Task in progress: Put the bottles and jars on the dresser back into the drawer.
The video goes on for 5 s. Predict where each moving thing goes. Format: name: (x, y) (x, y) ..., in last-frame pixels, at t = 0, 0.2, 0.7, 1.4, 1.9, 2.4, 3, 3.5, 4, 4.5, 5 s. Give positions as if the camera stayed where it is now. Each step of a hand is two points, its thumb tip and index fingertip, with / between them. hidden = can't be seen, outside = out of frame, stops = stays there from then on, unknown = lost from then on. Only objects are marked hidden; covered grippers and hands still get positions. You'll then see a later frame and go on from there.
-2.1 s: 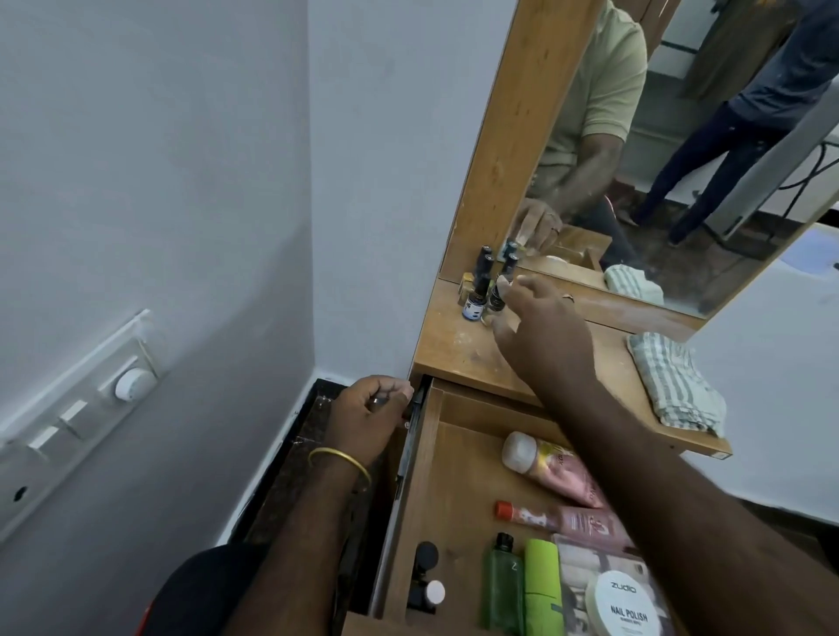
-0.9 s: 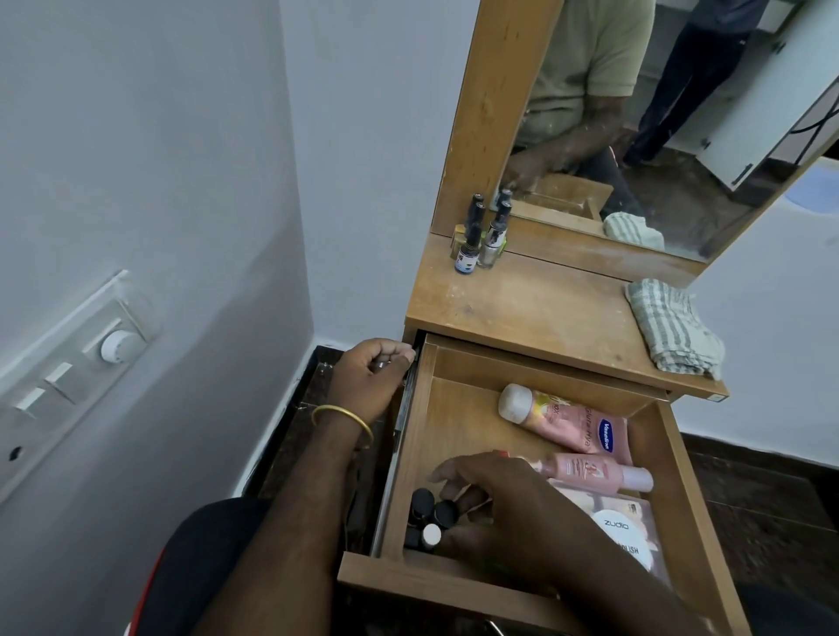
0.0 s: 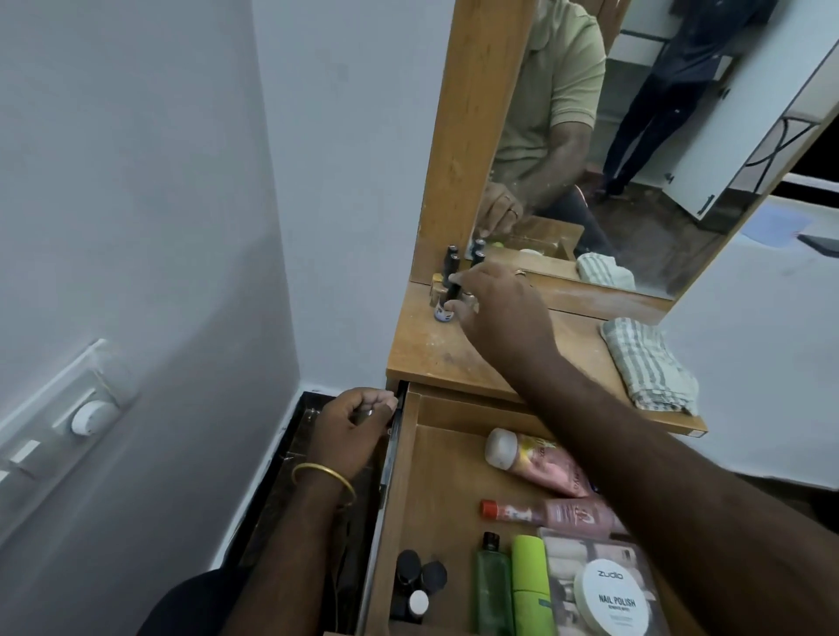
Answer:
nail polish bottle with blue and white label: (446, 307) (449, 319) (439, 497) (411, 546) stops
clear nail polish bottle: (467, 295) (467, 295) (467, 295) (467, 295) (467, 295) (469, 296) (464, 391) (441, 521) (434, 532) (433, 545) (434, 544)
right hand: (453, 299)/(454, 273) (453, 309)/(454, 297) (442, 486)/(444, 479) (407, 543)/(413, 532) (470, 318)/(486, 273) (467, 308)/(477, 275) (471, 402)/(487, 355) (446, 532)/(423, 468) (453, 550)/(423, 476) (455, 559)/(419, 518) (468, 479)/(439, 462)

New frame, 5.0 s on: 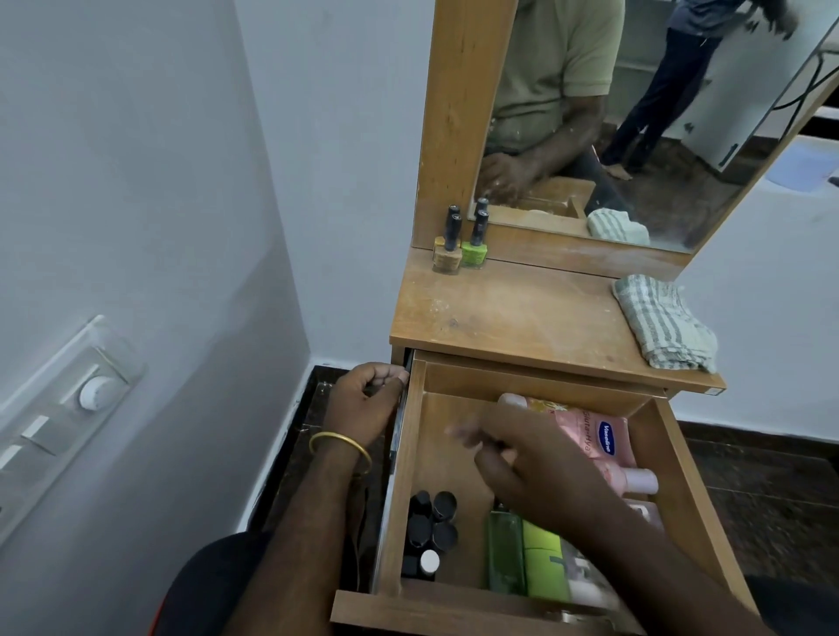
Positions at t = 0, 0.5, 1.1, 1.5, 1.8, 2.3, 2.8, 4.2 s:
beige square nail polish bottle: (447, 256) (447, 256) (448, 256) (446, 293) (452, 430) (434, 460) (434, 476) (434, 476)
right hand: (476, 442)/(446, 426) (440, 272)/(462, 190) (443, 249)/(453, 230) (450, 277)/(457, 249) (452, 417)/(451, 386) (430, 460)/(428, 437) (459, 404)/(450, 405) (446, 410)/(434, 412)

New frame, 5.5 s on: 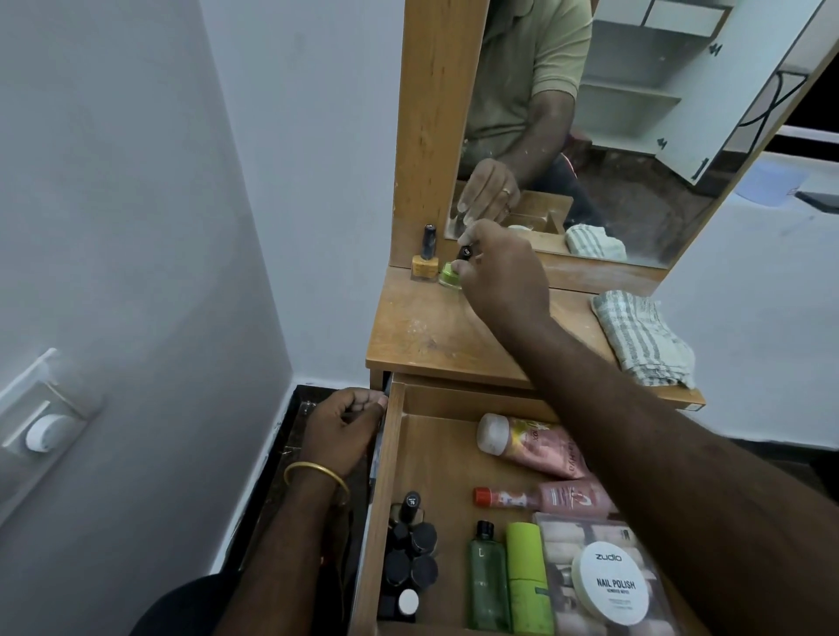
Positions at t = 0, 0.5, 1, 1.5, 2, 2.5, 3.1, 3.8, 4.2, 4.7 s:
green nail polish bottle: (454, 273) (433, 400) (425, 457) (410, 470) (409, 471) (407, 489) stops
orange nail polish bottle: (425, 265) (425, 265) (425, 265) (425, 265) (425, 265) (425, 265) (425, 265) (425, 265) (423, 262) (432, 414)
right hand: (457, 257)/(463, 241) (451, 382)/(444, 356) (423, 460)/(419, 444) (412, 473)/(405, 458) (413, 478)/(407, 469) (421, 494)/(406, 477) (440, 404)/(421, 393) (415, 262)/(432, 220) (419, 245)/(432, 235) (440, 388)/(442, 369)

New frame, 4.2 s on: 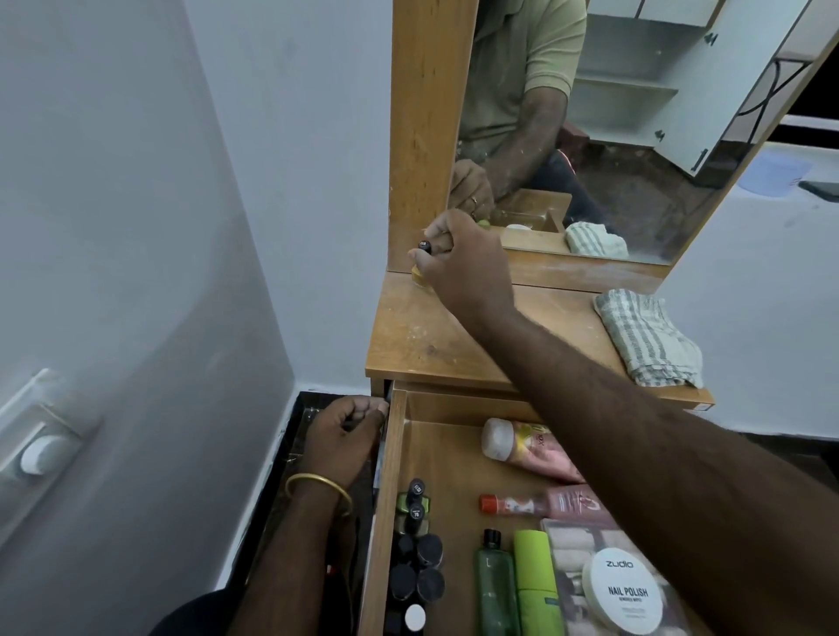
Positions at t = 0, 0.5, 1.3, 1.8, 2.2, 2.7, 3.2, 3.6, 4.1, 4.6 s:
orange nail polish bottle: (421, 266) (433, 424) (416, 466) (415, 466) (416, 471) stops
slim pink bottle with red cap: (516, 505) (516, 505) (516, 505) (516, 505) (516, 505) (516, 505) (516, 505) (520, 518) (527, 524) (517, 521)
right hand: (416, 250)/(429, 239) (441, 397)/(442, 378) (414, 431)/(415, 440) (423, 428)/(417, 472) (419, 437)/(426, 481) (459, 490)/(468, 496) (482, 532)/(469, 492) (514, 495)/(500, 489) (510, 500)/(508, 497) (507, 498)/(501, 493)

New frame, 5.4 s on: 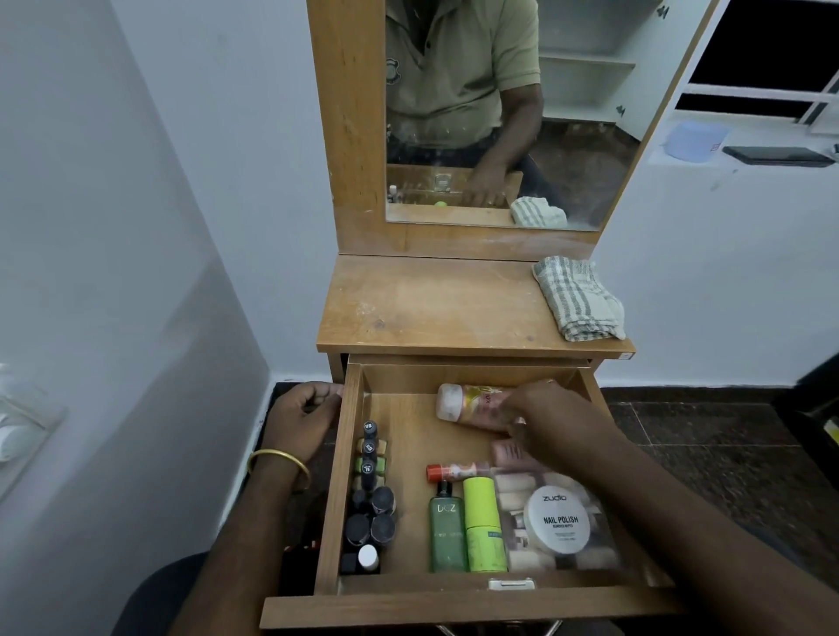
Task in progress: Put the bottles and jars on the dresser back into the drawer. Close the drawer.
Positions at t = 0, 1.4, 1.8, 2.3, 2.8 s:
wooden drawer: (469, 486) (485, 461) (479, 422) (468, 391) (464, 375)
left hand: (339, 393)/(346, 393) (460, 574)/(458, 383) (453, 429)/(445, 317) (448, 369)/(443, 347) (412, 383)/(420, 369)
right hand: (515, 427)/(493, 421) (554, 560)/(513, 400) (521, 422)/(524, 322) (508, 372)/(516, 352) (541, 389)/(533, 374)

